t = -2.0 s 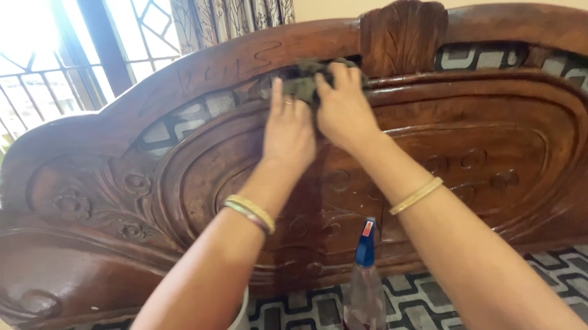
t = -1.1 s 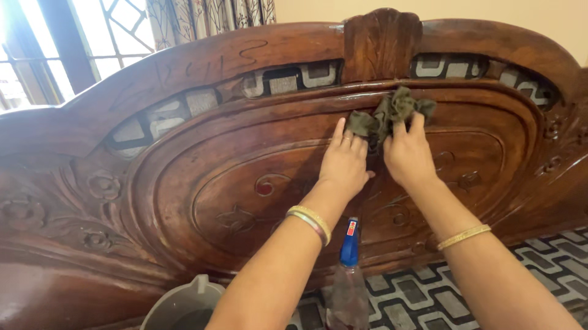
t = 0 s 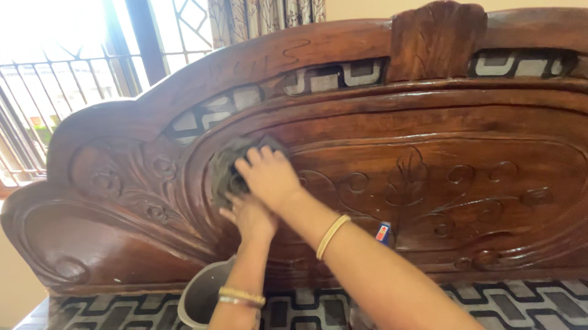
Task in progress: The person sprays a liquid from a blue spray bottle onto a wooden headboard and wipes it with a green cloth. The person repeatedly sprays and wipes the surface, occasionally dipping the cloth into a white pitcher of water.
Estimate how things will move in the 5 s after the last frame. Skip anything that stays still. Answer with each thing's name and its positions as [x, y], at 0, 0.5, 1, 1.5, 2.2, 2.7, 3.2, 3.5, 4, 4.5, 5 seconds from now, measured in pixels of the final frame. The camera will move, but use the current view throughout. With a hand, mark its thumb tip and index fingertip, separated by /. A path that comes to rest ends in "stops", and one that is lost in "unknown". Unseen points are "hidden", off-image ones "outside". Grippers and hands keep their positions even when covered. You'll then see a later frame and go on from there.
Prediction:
olive green cloth: [241, 167] [333, 120] [431, 114] [406, 120] [454, 149] [489, 115] [441, 178] [502, 140] [468, 193] [536, 140] [440, 205]
left hand: [275, 206]/[251, 184] [353, 151]/[324, 144] [426, 169]/[410, 136] [390, 152]/[393, 142] [428, 152]/[429, 145] [464, 152]/[459, 134] [432, 218]/[421, 184] [479, 190]/[480, 153] [454, 240]/[449, 205] [502, 189]/[502, 159] [445, 265]/[425, 223]
right hand: [250, 178]/[245, 167] [359, 138]/[350, 119] [447, 129]/[449, 107] [413, 142]/[411, 121] [416, 177]/[442, 142] [474, 147]/[479, 120] [415, 205]/[411, 179] [474, 154]/[491, 131] [436, 211]/[441, 195] [499, 156]/[508, 137] [419, 229]/[422, 207]

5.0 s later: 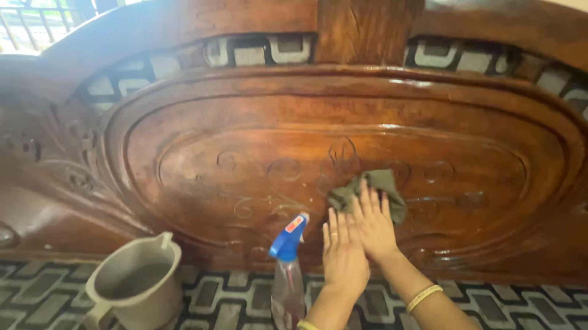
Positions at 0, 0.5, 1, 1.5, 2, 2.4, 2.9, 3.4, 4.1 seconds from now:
olive green cloth: [369, 194] [420, 164] [400, 180] [460, 150] [339, 170] [420, 109] [435, 202] [389, 141] [313, 92]
left hand: [361, 254]/[348, 211] [392, 203]/[391, 170] [379, 226]/[374, 190] [431, 178]/[441, 147] [358, 237]/[319, 194] [393, 165]/[391, 127] [405, 225]/[412, 197] [372, 196]/[360, 159] [282, 146]/[279, 114]
right hand: [348, 217]/[356, 194] [387, 181]/[395, 161] [375, 195]/[385, 173] [426, 150]/[448, 133] [327, 198]/[323, 175] [393, 131]/[406, 104] [395, 205]/[418, 190] [364, 157]/[374, 133] [284, 120]/[288, 87]

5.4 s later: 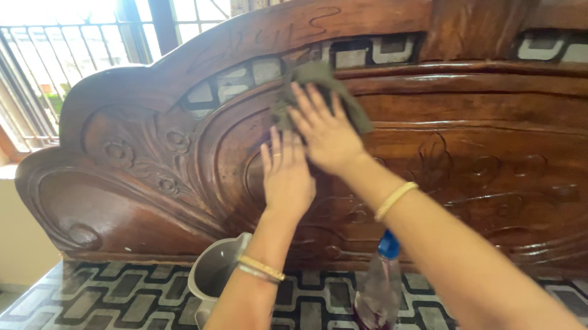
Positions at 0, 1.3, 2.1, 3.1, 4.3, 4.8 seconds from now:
olive green cloth: [317, 99] [389, 145] [420, 137] [393, 165] [346, 184] [442, 159]
clear spray bottle with blue nozzle: [379, 280] [379, 280] [383, 264] [310, 230] [335, 216] [305, 270]
left hand: [303, 174]/[295, 134] [361, 211]/[348, 182] [414, 236]/[390, 209] [362, 170]/[326, 180] [358, 153]/[322, 144] [322, 241]/[285, 227]
right hand: [298, 139]/[293, 105] [368, 175]/[367, 145] [401, 162]/[397, 134] [375, 191]/[370, 168] [318, 208]/[309, 189] [409, 171]/[423, 141]

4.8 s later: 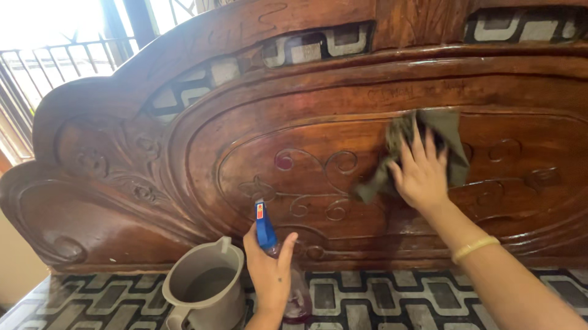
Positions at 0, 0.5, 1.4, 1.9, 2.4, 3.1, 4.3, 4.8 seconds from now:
olive green cloth: [421, 148] [291, 183] [350, 170] [479, 74] [423, 191] [457, 93] [408, 139] [454, 186]
clear spray bottle with blue nozzle: [278, 264] [291, 262] [289, 247] stops
left hand: [294, 235]/[259, 222] [304, 255]/[274, 225] [358, 241]/[360, 190] [445, 117]/[480, 78] [397, 221]/[424, 191] [427, 137]/[448, 86] [384, 143]/[388, 107] [396, 200]/[420, 174]
right hand: [388, 163]/[400, 132] [290, 207]/[274, 191] [332, 198]/[321, 168] [447, 113]/[444, 78] [399, 220]/[397, 188] [427, 123]/[424, 94] [397, 135]/[401, 102] [439, 182]/[466, 165]

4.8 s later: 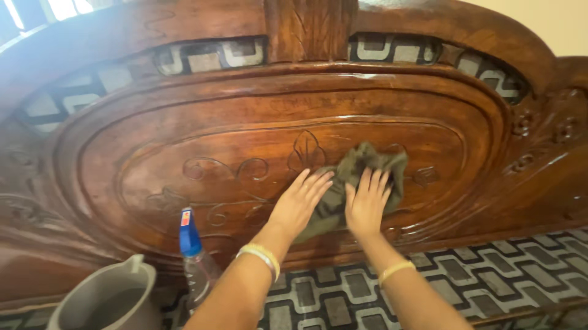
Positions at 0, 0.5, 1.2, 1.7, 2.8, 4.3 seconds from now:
olive green cloth: [358, 188] [309, 150] [382, 198] [317, 238] [289, 201] [242, 151]
clear spray bottle with blue nozzle: [198, 270] [198, 270] [198, 270] [198, 270] [198, 270] [203, 250]
left hand: [310, 205]/[329, 178] [284, 158]/[276, 133] [348, 201]/[365, 176] [306, 257]/[307, 239] [293, 246]/[281, 213] [231, 236]/[204, 213]
right hand: [347, 185]/[369, 168] [291, 174]/[296, 149] [372, 195]/[399, 182] [314, 256]/[316, 251] [285, 228]/[282, 199] [230, 177]/[228, 154]

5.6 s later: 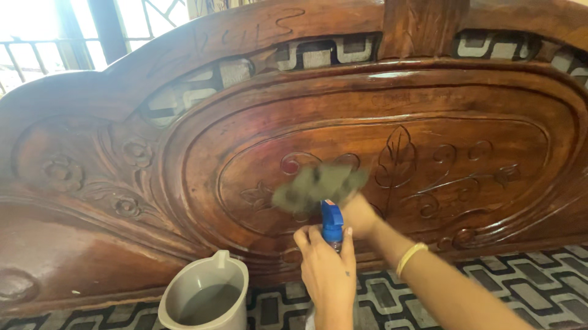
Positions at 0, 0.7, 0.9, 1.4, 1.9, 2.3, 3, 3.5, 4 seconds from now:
olive green cloth: [319, 186] [283, 222] [347, 219] [349, 185] [504, 159] [433, 212] [467, 241] [507, 225] [381, 217]
clear spray bottle with blue nozzle: [329, 270] [328, 270] [323, 272] [352, 272] [370, 269] [399, 274] [419, 281] [404, 265] [396, 273]
left hand: [349, 226]/[322, 229] [351, 225]/[321, 222] [341, 229]/[310, 228] [375, 229]/[349, 227] [399, 229]/[370, 223] [429, 239]/[401, 233] [451, 250]/[418, 241] [438, 229]/[405, 212] [429, 236]/[393, 218]
right hand: [323, 216]/[321, 196] [313, 255]/[306, 242] [360, 256]/[359, 248] [346, 211]/[356, 211] [467, 166]/[495, 147] [412, 218]/[436, 200] [437, 240]/[458, 230] [484, 214]/[503, 211] [373, 249]/[374, 241]

